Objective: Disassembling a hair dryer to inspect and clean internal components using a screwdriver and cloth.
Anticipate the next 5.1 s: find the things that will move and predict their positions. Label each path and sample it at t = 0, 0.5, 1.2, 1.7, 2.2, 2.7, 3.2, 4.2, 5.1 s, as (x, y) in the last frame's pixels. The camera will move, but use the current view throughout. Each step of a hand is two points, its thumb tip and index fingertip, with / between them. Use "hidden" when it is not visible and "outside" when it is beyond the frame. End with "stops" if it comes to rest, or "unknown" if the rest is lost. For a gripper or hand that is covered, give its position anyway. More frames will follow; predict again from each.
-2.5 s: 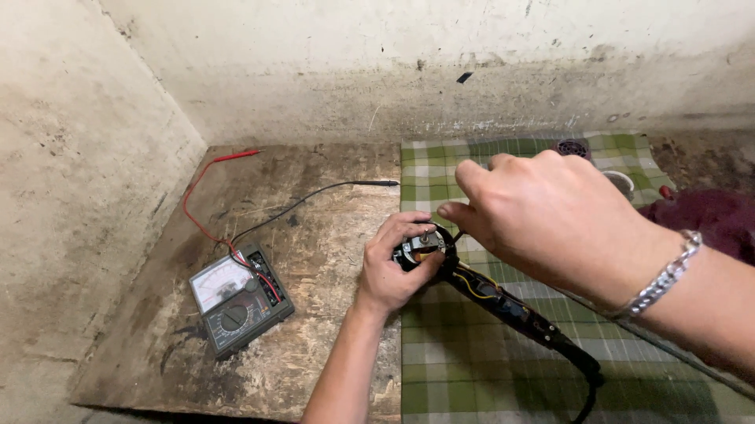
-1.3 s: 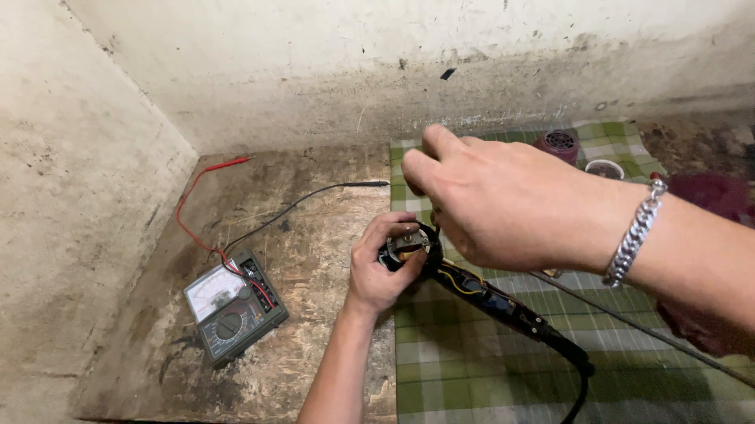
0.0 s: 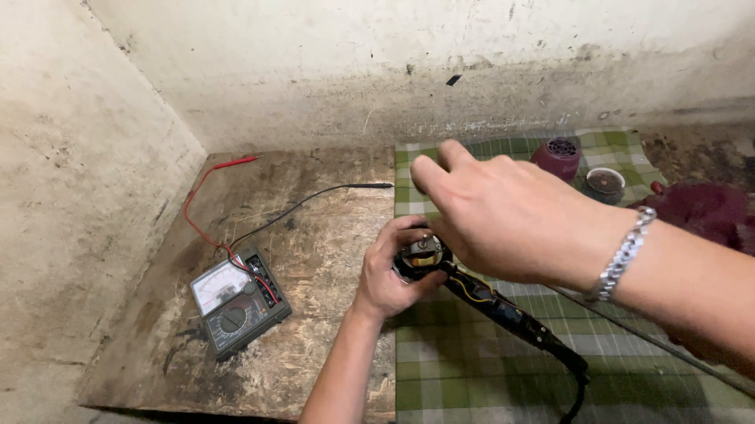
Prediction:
opened maroon hair dryer body with motor and cord: (425, 256) (422, 257) (419, 257) (418, 257) (417, 256) (418, 255) (413, 254) (416, 256) (394, 248)
yellow and black screwdriver: hidden (470, 233) (471, 218) (474, 213) (457, 214) (453, 211) (455, 201) (453, 210) (584, 316)
left hand: (443, 274)/(427, 234) (446, 291)/(426, 235) (442, 293)/(420, 232) (439, 287)/(418, 233) (441, 281)/(416, 232) (440, 279)/(416, 233) (437, 278)/(411, 228) (438, 277)/(412, 230) (419, 261)/(387, 223)
right hand: (431, 214)/(442, 202) (455, 215)/(506, 210) (472, 218)/(482, 181) (473, 226)/(477, 176) (450, 178)/(489, 165) (443, 210)/(457, 178) (461, 217)/(455, 173) (437, 190)/(478, 174) (611, 260)/(613, 233)

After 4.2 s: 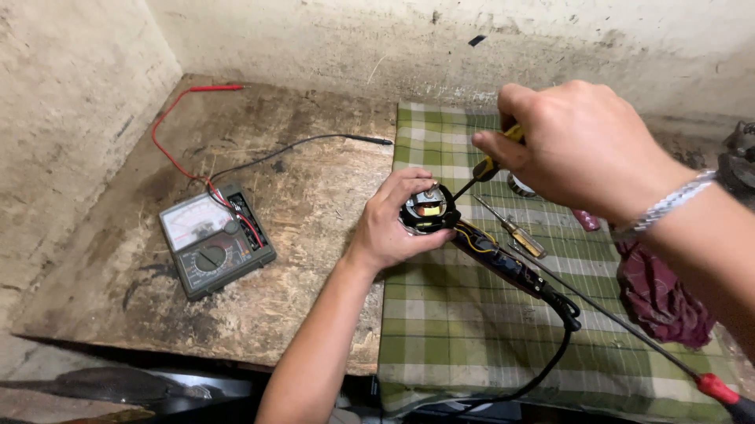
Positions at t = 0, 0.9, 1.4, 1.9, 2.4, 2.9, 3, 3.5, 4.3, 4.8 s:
opened maroon hair dryer body with motor and cord: (431, 212) (409, 201) (378, 206) (380, 214) (394, 203) (395, 201) (396, 204) (392, 206) (431, 212) (426, 212)
yellow and black screwdriver: (487, 166) (565, 290) stops
maroon patterned cloth: (663, 289) (663, 289) (736, 183) (498, 204) (529, 258) (495, 249) (492, 251) (509, 252) (480, 247) (480, 247)
left hand: (448, 236)/(432, 184) (433, 217)/(405, 173) (340, 176)/(353, 154) (363, 155)/(381, 145) (373, 180)/(387, 170) (391, 188)/(406, 173) (383, 182)/(401, 175) (379, 176)/(394, 172) (434, 208)/(428, 181) (433, 212)/(425, 181)
right hand: (477, 142)/(522, 131) (601, 243)/(609, 218) (637, 257)/(638, 200) (488, 155)/(481, 143) (434, 214)/(436, 172) (432, 178)/(423, 168) (432, 176)/(433, 167) (429, 221)/(428, 185) (501, 225)/(468, 221) (473, 237)/(444, 229)

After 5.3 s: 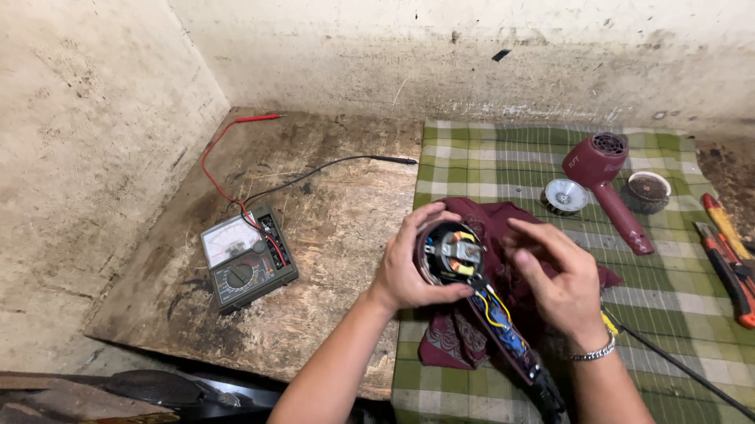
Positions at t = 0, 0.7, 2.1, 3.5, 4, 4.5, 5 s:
opened maroon hair dryer body with motor and cord: (453, 256) (452, 265) (433, 293) (413, 288) (559, 383) (451, 258) (464, 247)
maroon patterned cloth: (501, 271) (501, 271) (528, 289) (513, 289) (538, 233) (507, 283) (538, 282)
left hand: (468, 293)/(440, 207) (441, 291)/(437, 213) (462, 326)/(416, 248) (439, 317)/(375, 247) (597, 417)/(565, 338) (477, 285)/(446, 227) (486, 269)/(444, 211)
right hand: (516, 252)/(512, 226) (454, 287)/(460, 251) (457, 293)/(472, 296) (448, 313)/(443, 276) (591, 211)/(592, 213) (486, 248)/(476, 227) (651, 237)/(651, 205)

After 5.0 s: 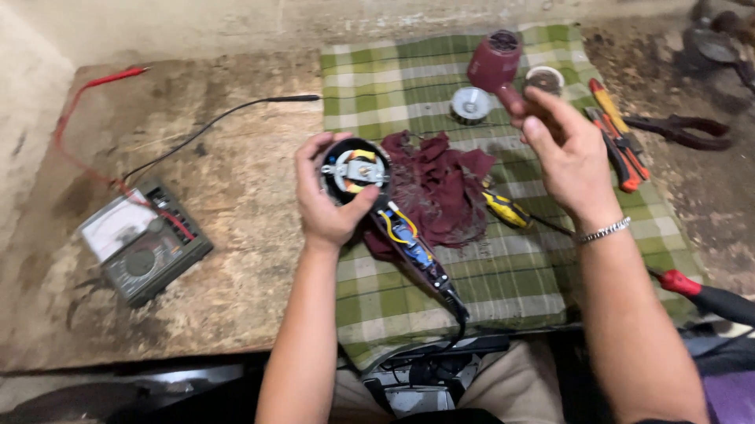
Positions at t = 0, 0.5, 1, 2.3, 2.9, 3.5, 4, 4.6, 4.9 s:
opened maroon hair dryer body with motor and cord: (357, 174) (359, 177) (317, 169) (384, 194) (385, 195) (388, 199) stops
maroon patterned cloth: (434, 192) (423, 182) (615, 2) (554, 126) stops
long screwdriver with red and black handle: (652, 273) (652, 273) (652, 273) (652, 273) (652, 273) (652, 273) (652, 273) (570, 231) (541, 233)
small metal screw: hidden hidden hidden (436, 149) (377, 157) (352, 160) (344, 163) (338, 165) (336, 163)
left hand: (382, 192)/(329, 140) (383, 203)/(332, 142) (325, 180)/(263, 140) (395, 209)/(364, 159) (395, 211)/(367, 158) (346, 160)/(366, 153) (339, 163)/(355, 159) (333, 166)/(348, 163) (333, 167)/(348, 159)
right hand: (530, 125)/(527, 92) (426, 211)/(414, 182) (655, 10)/outside (423, 158)/(418, 151) (383, 160)/(377, 153) (357, 158)/(351, 152) (518, 187)/(528, 168) (596, 243)/(560, 212) (569, 223)/(504, 204)

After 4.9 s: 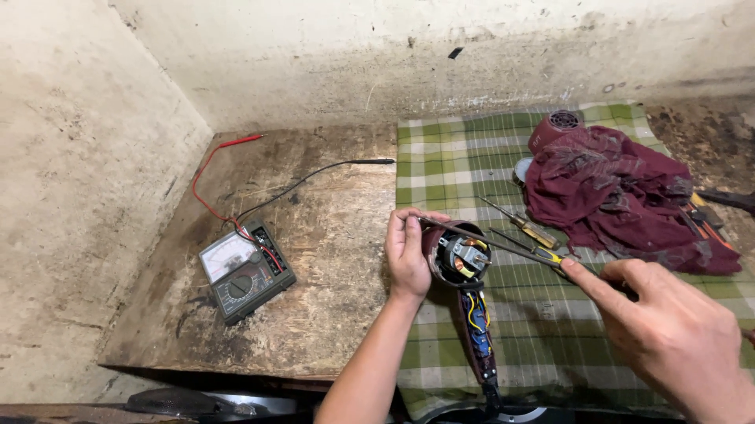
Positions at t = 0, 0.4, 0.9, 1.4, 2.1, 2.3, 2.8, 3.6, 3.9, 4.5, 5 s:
opened maroon hair dryer body with motor and cord: (458, 256) (460, 256) (477, 263) (500, 279) (525, 295) (525, 295) (525, 295) (525, 295) (525, 295) (525, 295) (510, 289)
long screwdriver with red and black handle: (596, 279) (594, 279) (603, 270) (659, 296) (696, 330) (697, 331) (696, 338) (674, 355) (677, 365) (716, 377) (722, 376)
small metal screw: (415, 217) (416, 216) hidden hidden hidden hidden (537, 209) (517, 219) (521, 230) (544, 231) (544, 229)
left hand: (412, 220)/(425, 214) (414, 217)/(425, 214) (496, 271)/(429, 197) (508, 282)/(478, 224) (542, 245)/(516, 225) (529, 240)/(517, 223) (536, 204)/(526, 185) (515, 225)/(521, 218) (524, 231)/(525, 225) (567, 277)/(509, 219) (530, 316)/(502, 257)
right hand: (633, 286)/(567, 263) (628, 287)/(567, 262) (624, 285)/(577, 254) (651, 305)/(638, 281) (679, 333)/(671, 307) (686, 342)/(677, 315) (671, 337)/(662, 313) (647, 350)/(641, 325) (647, 357)/(643, 334) (677, 361)/(671, 337) (696, 371)/(685, 346)

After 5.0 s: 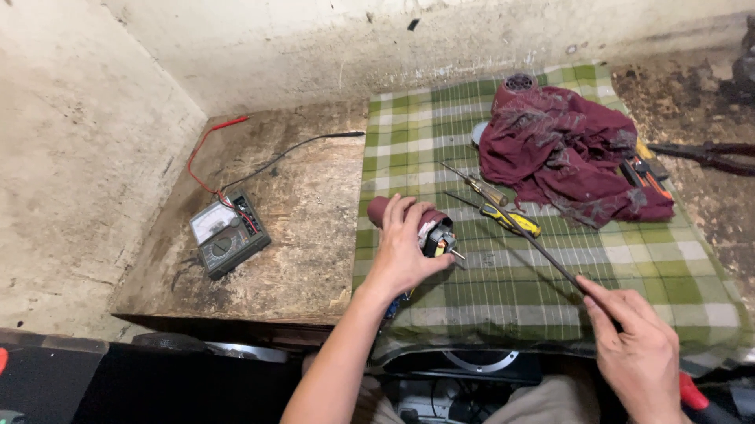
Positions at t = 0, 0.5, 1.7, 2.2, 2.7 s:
opened maroon hair dryer body with motor and cord: (429, 233) (388, 217) stops
long screwdriver with red and black handle: (586, 292) (568, 280) (539, 266) (516, 272) (517, 265)
small metal screw: (467, 180) (416, 195) (381, 202) (382, 204) hidden
left hand: (453, 258)/(432, 208) (398, 230)/(381, 184) (405, 232)/(383, 187) (411, 233)/(387, 188) (411, 233)/(388, 188)
right hand: (591, 299)/(582, 278) (586, 297)/(560, 268) (543, 292)/(508, 247) (509, 281)/(491, 254) (488, 268)/(482, 245)

